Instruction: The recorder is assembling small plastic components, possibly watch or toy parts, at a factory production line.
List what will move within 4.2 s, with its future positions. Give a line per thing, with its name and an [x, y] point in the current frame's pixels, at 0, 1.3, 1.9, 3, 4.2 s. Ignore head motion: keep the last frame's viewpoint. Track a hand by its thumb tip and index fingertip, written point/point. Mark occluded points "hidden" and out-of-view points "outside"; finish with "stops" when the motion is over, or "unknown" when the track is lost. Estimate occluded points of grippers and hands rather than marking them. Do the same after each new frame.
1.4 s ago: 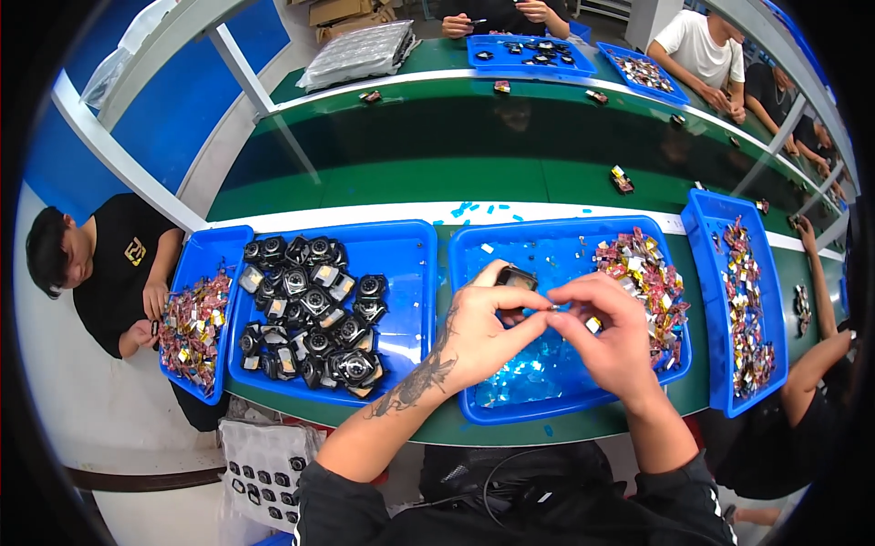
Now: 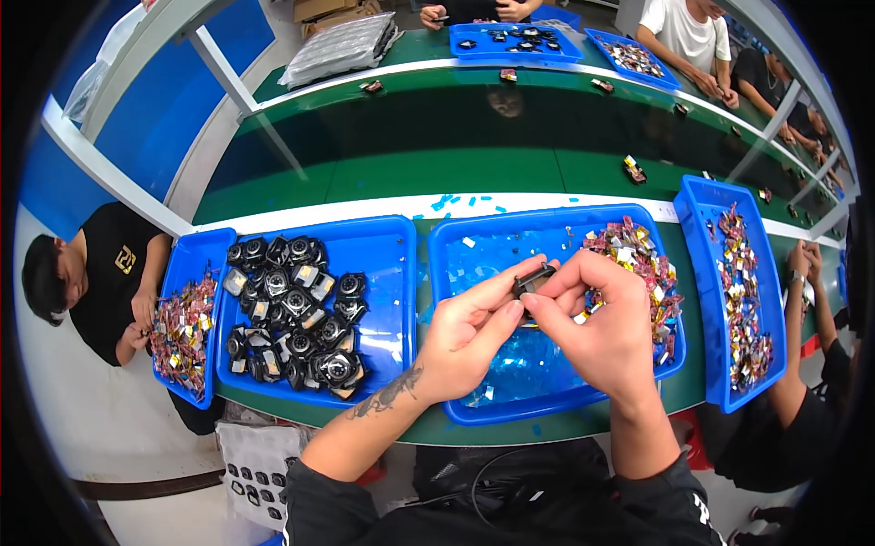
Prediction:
black plastic housing: [533, 278] [542, 316] [543, 309] [556, 171] [556, 171]
red circuit board with wired battery: [533, 322] [542, 320] [542, 313] [548, 168] [548, 168]
black plastic housing: [351, 284] [351, 284] [351, 284] hidden [488, 258]
left hand: [520, 307]/[533, 260] [544, 329]/[554, 313] [545, 326]/[554, 280] [359, 272]/[354, 261] [529, 303]/[539, 272]
right hand: [536, 299]/[553, 298] [567, 327]/[575, 305] [560, 318]/[584, 290] [561, 156]/[574, 144] [611, 297]/[608, 292]

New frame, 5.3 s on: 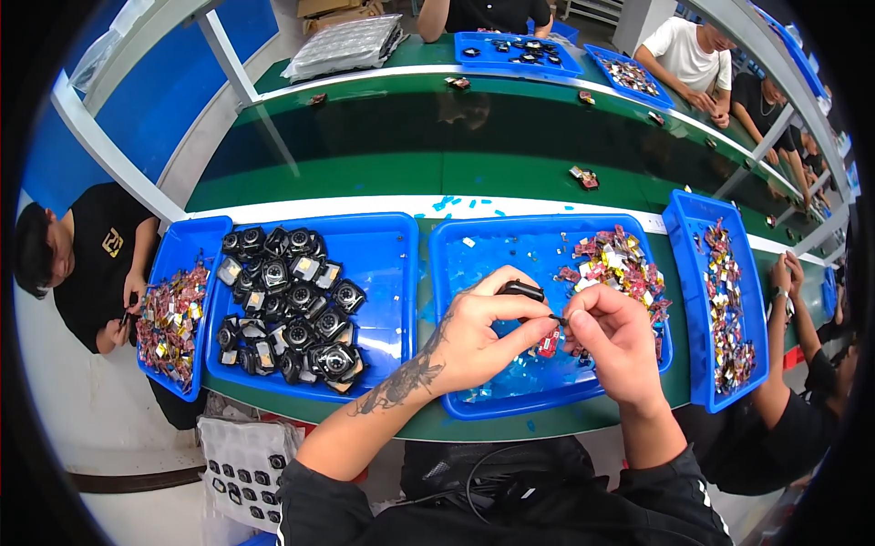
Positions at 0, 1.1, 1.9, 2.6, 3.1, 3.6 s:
black plastic housing: [520, 292] [509, 282] [524, 281] [548, 282] [547, 289] [535, 274]
red circuit board with wired battery: [550, 340] [569, 305] [549, 335] [548, 329] [572, 314] [549, 300]
left hand: [545, 331]/[548, 321] [516, 294]/[512, 258] [497, 265]/[519, 255] [525, 312]/[538, 263] [525, 316]/[540, 273] [516, 292]/[515, 233]
right hand: [568, 315]/[565, 322] [576, 303]/[571, 288] [546, 315]/[541, 297] [550, 304]/[553, 294] [546, 306]/[565, 303] [553, 319]/[562, 294]

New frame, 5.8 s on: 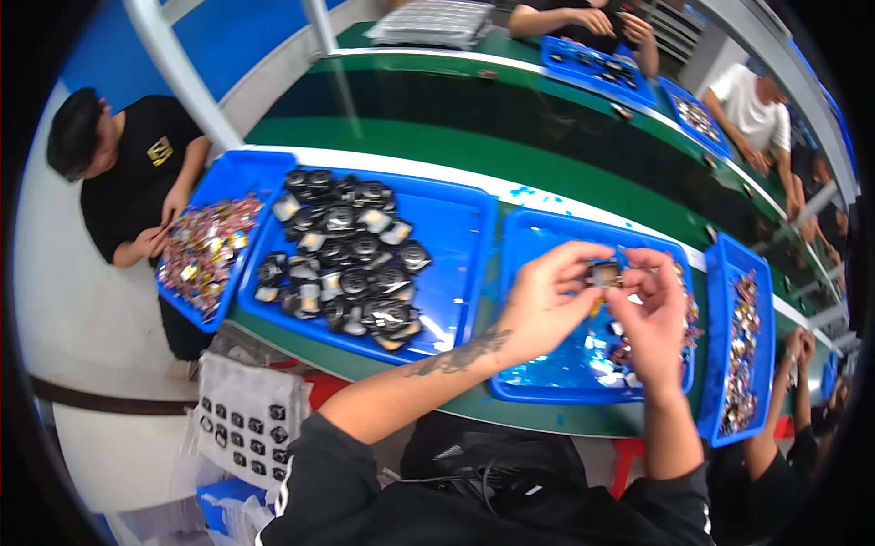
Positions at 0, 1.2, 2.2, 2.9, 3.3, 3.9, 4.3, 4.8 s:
black plastic housing: [603, 274] [674, 197] stops
red circuit board with wired battery: [602, 299] [670, 194] stops
black plastic housing: hidden [553, 240] [576, 265] [575, 272] [575, 270] [591, 260] [600, 267] [599, 268]
red circuit board with wired battery: hidden [636, 273] [608, 320] [608, 326] [601, 314] [595, 307] [599, 315] [593, 318]
left hand: [598, 292]/[606, 245] [569, 255]/[583, 227] [593, 328]/[597, 311] [590, 326]/[590, 311] [591, 322]/[590, 307] [581, 276]/[595, 236] [584, 289]/[600, 250] [583, 293]/[600, 255]
right hand: [606, 290]/[626, 251] [636, 270]/[641, 270] [608, 304]/[589, 298] [611, 307]/[606, 316] [605, 283]/[606, 284] [607, 297]/[607, 278] [598, 287]/[605, 283] [600, 285]/[608, 287]

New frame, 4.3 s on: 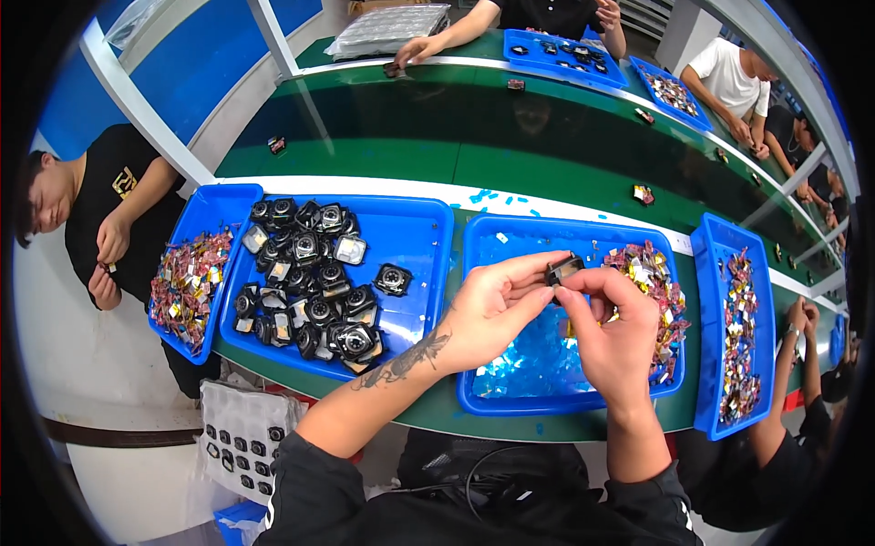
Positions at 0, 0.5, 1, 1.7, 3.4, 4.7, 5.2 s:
black plastic housing: [565, 270] [567, 272] [573, 264] [573, 310] [582, 180] [652, 200] [652, 200]
red circuit board with wired battery: [567, 322] [564, 325] [558, 306] [591, 329] [573, 180] [650, 197] [650, 197]
black plastic housing: [392, 278] [392, 278] [392, 278] [392, 278] [397, 282] [559, 302] [550, 287]
left hand: [548, 296]/[564, 252] [548, 300]/[565, 257] [533, 286]/[551, 253] [554, 327]/[563, 316] [389, 296]/[404, 265] [562, 338]/[589, 319] [558, 345]/[584, 330]
right hand: [564, 293]/[571, 288] [565, 291]/[573, 292] [552, 327]/[573, 279] [588, 335]/[595, 319] [581, 186]/[595, 167] [600, 291]/[592, 285] [606, 302]/[595, 302]

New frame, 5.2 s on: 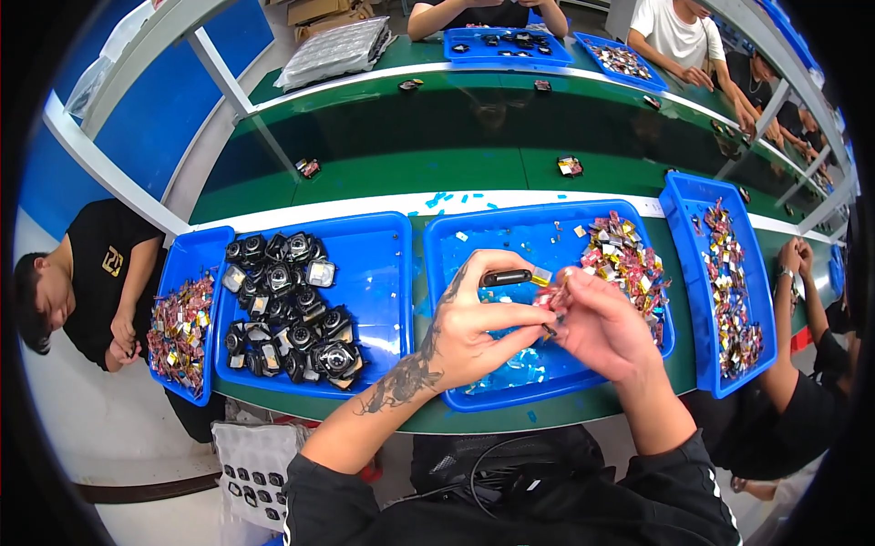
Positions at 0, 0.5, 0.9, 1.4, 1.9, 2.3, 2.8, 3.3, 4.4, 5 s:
black plastic housing: [505, 277] [501, 280] [496, 273] [497, 271] [500, 276] [491, 268] [486, 269] [524, 296] [524, 273] [533, 275]
red circuit board with wired battery: [551, 296] [559, 318] [544, 306] [533, 312] [532, 307] [522, 303] [556, 296] [544, 302] [534, 317] [534, 320]
left hand: [530, 332]/[550, 313] [530, 328]/[543, 310] [527, 313]/[527, 298] [525, 314]/[522, 304] [527, 314]/[526, 301] [523, 299]/[524, 294] [486, 286]/[481, 249] [527, 318]/[519, 276] [520, 301]/[528, 261] [520, 306]/[529, 271]
right hand: [571, 281]/[560, 282] [575, 292]/[562, 295] [563, 328]/[567, 318] [587, 291]/[586, 272] [542, 294]/[549, 287] [557, 300]/[555, 287] [560, 302]/[559, 288] [526, 299]/[527, 289] [540, 296]/[539, 286] [537, 300]/[542, 293]

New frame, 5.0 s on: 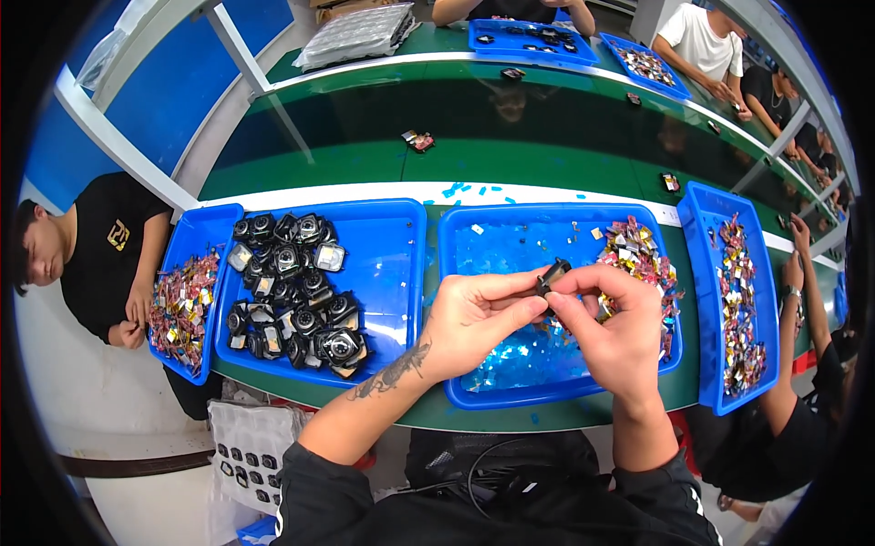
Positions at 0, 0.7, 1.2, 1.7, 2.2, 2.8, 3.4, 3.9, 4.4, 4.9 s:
black plastic housing: [554, 276] [559, 289] [546, 277] [542, 294] [538, 296] [552, 294] [604, 154] [620, 168] stops
red circuit board with wired battery: [551, 322] [552, 328] [563, 303] [564, 319] [557, 315] [559, 313] [592, 151] [614, 162] stops
black plastic housing: hidden hidden hidden hidden hidden hidden [324, 234] [492, 275] [498, 253] [527, 299]
red circuit board with wired battery: hidden hidden hidden hidden hidden hidden hidden hidden [569, 291] [585, 313]
left hand: [535, 306]/[546, 270] [533, 309]/[548, 272] [524, 303]/[556, 273] [542, 320]/[552, 303] [536, 329]/[546, 315] [541, 316]/[559, 283] [335, 272]/[342, 237] [486, 251]/[484, 238] [506, 239]/[506, 219] [566, 323]/[567, 286]
right hand: [553, 301]/[558, 294] [555, 298]/[583, 290] [569, 308]/[579, 284] [577, 312]/[577, 306] [570, 316]/[587, 285] [561, 303]/[583, 274] [597, 166]/[610, 147] [534, 247]/[535, 237] [579, 308]/[582, 293] [593, 298]/[590, 283]

